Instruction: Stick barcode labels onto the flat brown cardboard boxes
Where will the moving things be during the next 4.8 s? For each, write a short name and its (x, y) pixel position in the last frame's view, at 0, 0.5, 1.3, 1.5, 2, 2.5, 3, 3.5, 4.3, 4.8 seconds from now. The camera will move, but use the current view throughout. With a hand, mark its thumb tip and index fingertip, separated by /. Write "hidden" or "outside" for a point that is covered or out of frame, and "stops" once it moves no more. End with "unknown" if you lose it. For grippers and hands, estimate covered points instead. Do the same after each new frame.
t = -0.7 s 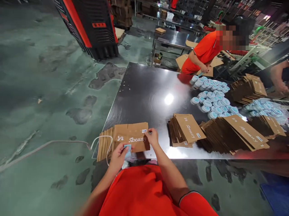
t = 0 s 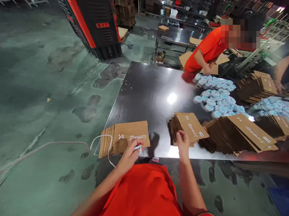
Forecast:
strip of barcode labels on blue backing: (139, 149) (137, 150) (130, 149) (130, 149) (129, 150) (137, 152) (143, 151) (142, 151) (180, 166) (189, 181)
flat brown cardboard box: (131, 136) (131, 136) (131, 136) (131, 136) (131, 136) (192, 125) stops
small white barcode label: hidden (139, 145) (145, 129) (145, 129) (144, 130) (202, 133) stops
left hand: (140, 149)/(143, 145) (139, 147)/(136, 150) (132, 142)/(131, 145) (133, 142)/(131, 145) (130, 143)/(129, 146) (141, 151)/(140, 148) (140, 146)/(144, 141) (134, 147)/(133, 140) (159, 163)/(167, 160) (161, 174)/(164, 178)
right hand: (178, 133)/(179, 133) (141, 145)/(142, 148) (146, 127)/(145, 130) (144, 128)/(146, 128) (143, 129)/(147, 128) (202, 130)/(209, 135) (134, 155)/(136, 149) (142, 145)/(145, 145) (194, 168)/(196, 170) (206, 185)/(207, 187)

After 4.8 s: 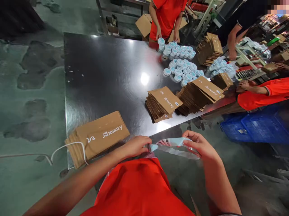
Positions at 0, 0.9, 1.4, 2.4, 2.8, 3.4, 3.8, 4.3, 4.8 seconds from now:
strip of barcode labels on blue backing: (171, 143) (142, 146) (125, 142) (117, 142) (113, 138) (112, 137) (112, 138) (109, 141) (117, 138)
flat brown cardboard box: (103, 134) (103, 134) (103, 134) (103, 134) (103, 134) (103, 134) (103, 134) (113, 119) (168, 97)
small white barcode label: hidden hidden hidden (116, 135) (118, 117) (118, 118) (119, 118) (126, 109) (176, 101)
left hand: (148, 148)/(151, 150) (135, 132)/(142, 136) (121, 141)/(118, 135) (116, 137)/(115, 146) (111, 134)/(112, 138) (110, 132)/(111, 136) (111, 132)/(111, 137) (108, 137)/(108, 135) (117, 134)/(119, 132)
right hand: (182, 141)/(184, 141) (142, 155)/(141, 156) (126, 159)/(127, 151) (117, 136)/(119, 136) (119, 115)/(120, 117) (119, 116)/(120, 118) (119, 116)/(123, 113) (128, 107)/(130, 106) (149, 109)/(149, 108)

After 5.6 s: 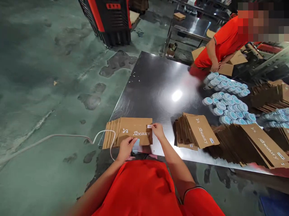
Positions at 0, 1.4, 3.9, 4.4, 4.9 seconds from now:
strip of barcode labels on blue backing: (135, 145) (142, 147) (140, 147) (141, 149) (133, 146)
flat brown cardboard box: hidden (134, 133) (203, 132) stops
small white barcode label: hidden hidden hidden (140, 144) (147, 128)
left hand: (137, 138)/(135, 144) (144, 144)/(147, 143) (142, 144)/(144, 142) (142, 145)/(142, 138) (137, 140)/(134, 141)

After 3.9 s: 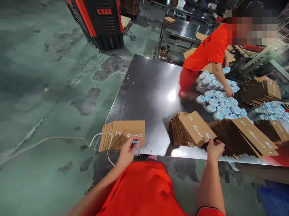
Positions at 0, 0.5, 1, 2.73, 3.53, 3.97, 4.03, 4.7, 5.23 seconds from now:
strip of barcode labels on blue backing: (136, 147) (137, 149) (130, 147) (139, 144) (135, 148) (136, 150) (136, 150) (127, 144) (127, 145)
flat brown cardboard box: (128, 134) (128, 134) (128, 134) (203, 130) stops
small white barcode label: hidden (135, 144) (143, 128) (215, 139) stops
small white barcode label: hidden hidden hidden hidden hidden (136, 147) (135, 147) (141, 128) (141, 128)
left hand: (137, 144)/(140, 142) (138, 145)/(138, 138) (133, 141)/(130, 142) (140, 148)/(142, 143) (137, 149)/(136, 137) (138, 147)/(138, 145) (137, 148)/(138, 146) (128, 139)/(130, 141) (129, 139)/(130, 141)
right hand: (210, 134)/(217, 139) (138, 144)/(139, 143) (145, 128)/(145, 131) (214, 137)/(223, 143) (137, 147)/(137, 142) (139, 146)/(140, 143) (139, 146)/(140, 144) (143, 126)/(142, 128) (140, 127)/(144, 125)

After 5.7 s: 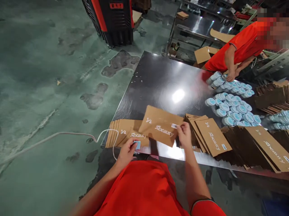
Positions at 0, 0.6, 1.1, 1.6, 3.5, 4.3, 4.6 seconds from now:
strip of barcode labels on blue backing: (137, 145) (146, 152) (140, 152) (132, 145) (142, 150) (134, 148) (130, 146)
flat brown cardboard box: (161, 125) (215, 137) (215, 137) (215, 137) hidden hidden hidden
small white barcode label: (174, 126) (225, 147) (225, 147) (225, 147) hidden hidden hidden
small white barcode label: hidden (143, 146) (140, 145) (146, 128) (226, 144) stops
small white barcode label: hidden hidden hidden hidden (141, 144) (146, 129) (145, 128)
left hand: (137, 144)/(139, 142) (148, 148)/(147, 141) (141, 147)/(137, 155) (134, 140)/(134, 143) (144, 146)/(145, 143) (135, 140)/(133, 147) (132, 138)/(132, 143)
right hand: (179, 124)/(180, 125) (171, 142)/(170, 141) (143, 142)/(143, 145) (147, 127)/(147, 130) (200, 140)/(203, 137) (148, 129)/(147, 132) (146, 127)/(145, 129)

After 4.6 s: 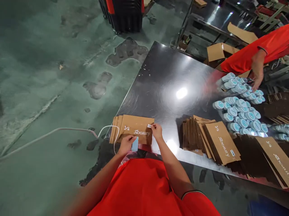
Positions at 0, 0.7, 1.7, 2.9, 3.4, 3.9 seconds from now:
strip of barcode labels on blue backing: (135, 144) (135, 144) (148, 151) (134, 142) (133, 142) (147, 151)
flat brown cardboard box: hidden hidden (135, 129) (135, 129) (135, 129) (232, 145)
small white barcode label: (149, 126) (150, 126) (236, 156) (236, 156) (236, 156) hidden
small white barcode label: hidden hidden (149, 146) (147, 124) (148, 126) (241, 156)
left hand: (137, 136)/(136, 141) (138, 137)/(137, 140) (151, 149)/(150, 146) (137, 136)/(135, 139) (136, 138)/(135, 139) (149, 145)/(152, 143)
right hand: (151, 125)/(151, 128) (152, 125)/(154, 124) (159, 146)/(159, 143) (147, 124)/(148, 125) (148, 126)/(150, 127) (244, 153)/(248, 158)

